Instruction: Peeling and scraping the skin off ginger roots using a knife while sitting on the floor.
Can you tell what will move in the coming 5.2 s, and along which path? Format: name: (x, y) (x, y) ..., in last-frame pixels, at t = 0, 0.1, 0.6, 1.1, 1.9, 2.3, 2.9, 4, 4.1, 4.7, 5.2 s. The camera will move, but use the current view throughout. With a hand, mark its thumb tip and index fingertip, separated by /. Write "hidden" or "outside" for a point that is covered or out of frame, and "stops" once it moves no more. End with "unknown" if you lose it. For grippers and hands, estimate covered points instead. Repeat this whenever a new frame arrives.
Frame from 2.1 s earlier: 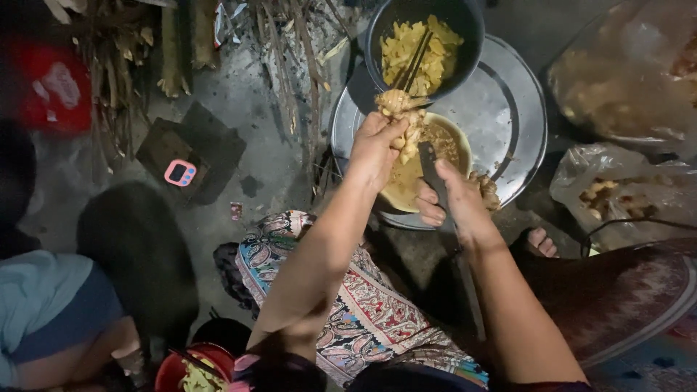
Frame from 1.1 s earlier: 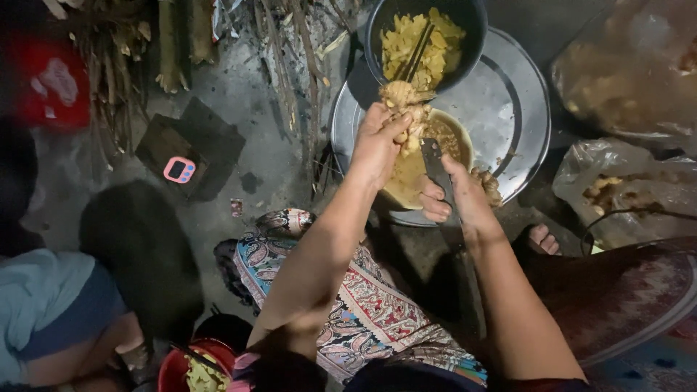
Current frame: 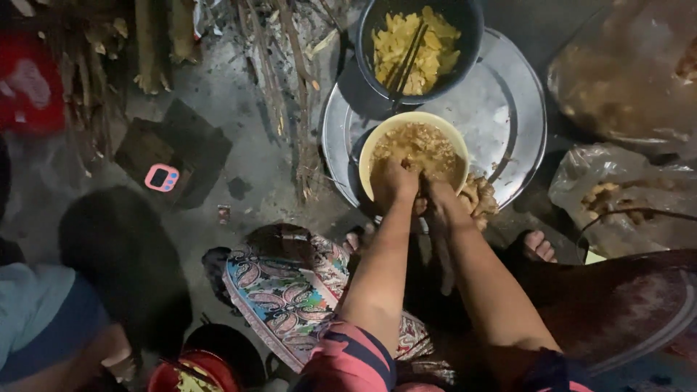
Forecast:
knobby partly peeled ginger root: (407, 172) (410, 171) (400, 158) (414, 155) (405, 140) (407, 145) (411, 142) (410, 144) (411, 144) (411, 147) (400, 145)
long dark knife: (438, 240) (437, 237) (454, 240) (467, 273) (453, 256) (463, 257) (465, 257) (466, 257) (466, 258) (464, 257) (458, 263)
left hand: (415, 164)/(401, 161) (413, 168)/(397, 164) (409, 169)/(408, 167) (420, 151)/(406, 144) (416, 143)/(400, 131) (411, 145)/(400, 134) (420, 146)/(405, 129) (412, 146)/(404, 133) (413, 145)/(405, 133) (410, 143)/(404, 144) (414, 134)/(398, 134)
right hand: (427, 186)/(432, 190) (427, 181)/(426, 187) (443, 169)/(436, 165) (446, 195)/(439, 194) (436, 184)/(430, 157) (449, 169)/(437, 214) (448, 177)/(433, 172) (456, 169)/(451, 215) (453, 169)/(449, 212) (447, 174)/(429, 183) (423, 196)/(426, 165)

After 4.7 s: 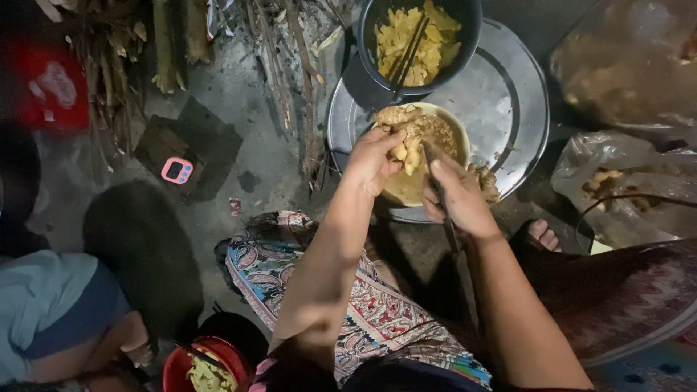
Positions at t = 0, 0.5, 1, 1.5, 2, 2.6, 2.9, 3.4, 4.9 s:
knobby partly peeled ginger root: (405, 134) (394, 132) (398, 138) (395, 138) (394, 137) (396, 138) (393, 140) (391, 139) (396, 144)
left hand: (404, 130)/(398, 132) (407, 119)/(393, 121) (401, 114)/(388, 128) (401, 114)/(393, 131) (401, 118)/(394, 133) (406, 120)/(396, 130) (399, 112)/(393, 122) (393, 111)/(392, 119) (407, 132)/(402, 120)
right hand: (436, 155)/(420, 165) (414, 177)/(417, 148) (438, 158)/(425, 153) (424, 165)/(414, 146) (416, 171)/(416, 147) (433, 161)/(430, 141) (433, 164)/(418, 165) (423, 168)/(423, 148) (432, 160)/(426, 152)

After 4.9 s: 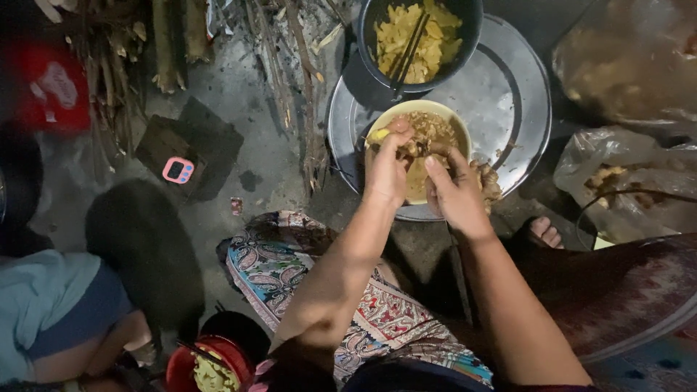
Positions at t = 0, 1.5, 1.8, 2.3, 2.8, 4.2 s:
knobby partly peeled ginger root: (399, 142) (391, 128) (392, 128) (393, 124) (394, 122) (401, 124)
long dark knife: (453, 242) (444, 230) (444, 227) (445, 225) (447, 225) (455, 223)
left hand: (410, 130)/(404, 117) (401, 119)/(384, 115) (407, 127)/(388, 122) (411, 126)/(390, 119) (413, 131)/(390, 116) (412, 142)/(394, 118)
right hand: (435, 158)/(429, 149) (441, 133)/(430, 182) (442, 130)/(434, 178) (442, 134)/(436, 180) (447, 128)/(438, 177) (465, 123)/(447, 167)

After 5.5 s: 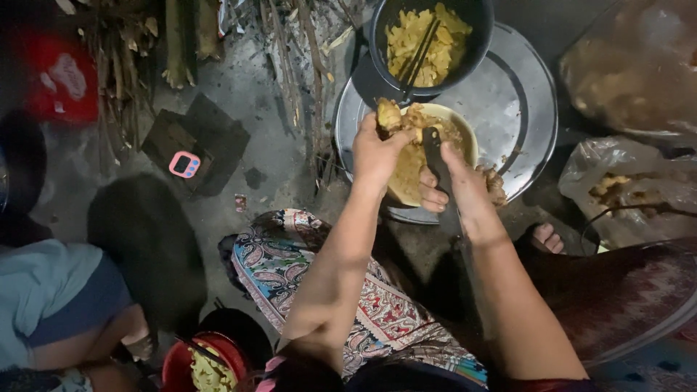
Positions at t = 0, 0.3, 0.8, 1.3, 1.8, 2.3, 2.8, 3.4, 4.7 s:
knobby partly peeled ginger root: (404, 120) (403, 121) (402, 128) (410, 129) (429, 125) (424, 120) (442, 137) (416, 139) (399, 134)
long dark knife: (453, 224) (462, 220) (456, 222) (455, 222) (463, 219) (465, 223) (549, 182) (548, 258) (444, 209)
left hand: (414, 134)/(391, 120) (407, 126)/(386, 120) (404, 124)/(387, 126) (412, 133)/(381, 121) (415, 149)/(429, 115) (415, 142)/(416, 117) (427, 153)/(424, 132) (400, 155)/(401, 135) (391, 140)/(390, 123)
right hand: (454, 132)/(440, 173) (464, 127)/(450, 168) (458, 128)/(448, 175) (458, 127)/(445, 174) (471, 123)/(457, 167) (466, 126)/(451, 170) (511, 88)/(504, 142) (519, 161)/(484, 118) (449, 121)/(434, 168)

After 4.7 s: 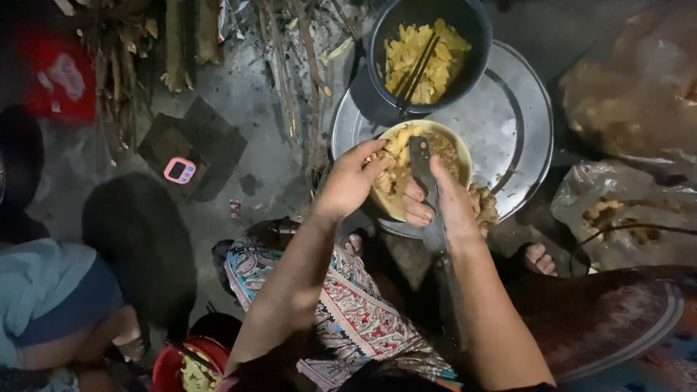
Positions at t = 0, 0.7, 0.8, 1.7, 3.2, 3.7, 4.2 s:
knobby partly peeled ginger root: (395, 155) (398, 154) (399, 153) (397, 139) (405, 156) (395, 148) (393, 145)
long dark knife: (436, 234) (441, 236) (444, 237) (430, 243) (435, 250) (445, 245) (428, 264)
left hand: (387, 161)/(387, 143) (387, 163)/(389, 143) (386, 164)/(389, 143) (393, 162)/(393, 141) (401, 171)/(396, 147) (394, 164)/(385, 146) (384, 157)/(379, 136)
right hand: (445, 147)/(428, 192) (453, 150)/(435, 193) (455, 150)/(437, 194) (414, 166)/(419, 139) (422, 169)/(425, 138) (430, 168)/(428, 137) (402, 185)/(422, 147)

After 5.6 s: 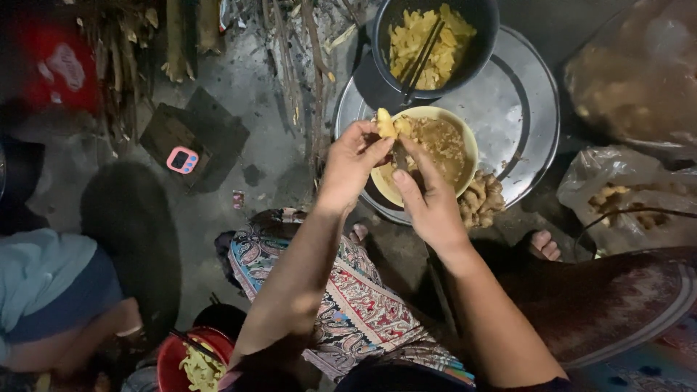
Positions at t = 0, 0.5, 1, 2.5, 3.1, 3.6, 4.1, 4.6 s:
knobby partly peeled ginger root: (393, 130) (394, 129) (392, 130) (383, 140) (382, 136) (388, 135) (399, 129) (419, 107)
long dark knife: (429, 250) (433, 243) (445, 236) (442, 234) (437, 236) (442, 238) (459, 241) (519, 176)
left hand: (390, 140)/(383, 129) (388, 137)/(383, 126) (380, 133)/(380, 121) (398, 148)/(384, 114) (395, 138)/(377, 97) (394, 129)/(381, 101) (398, 121)/(394, 106) (406, 82)/(412, 77)
right hand: (394, 177)/(403, 140) (407, 168)/(400, 145) (431, 153)/(420, 133) (437, 152)/(422, 166) (435, 149)/(427, 190) (427, 158)/(405, 144) (438, 141)/(435, 189) (402, 98)/(422, 112)

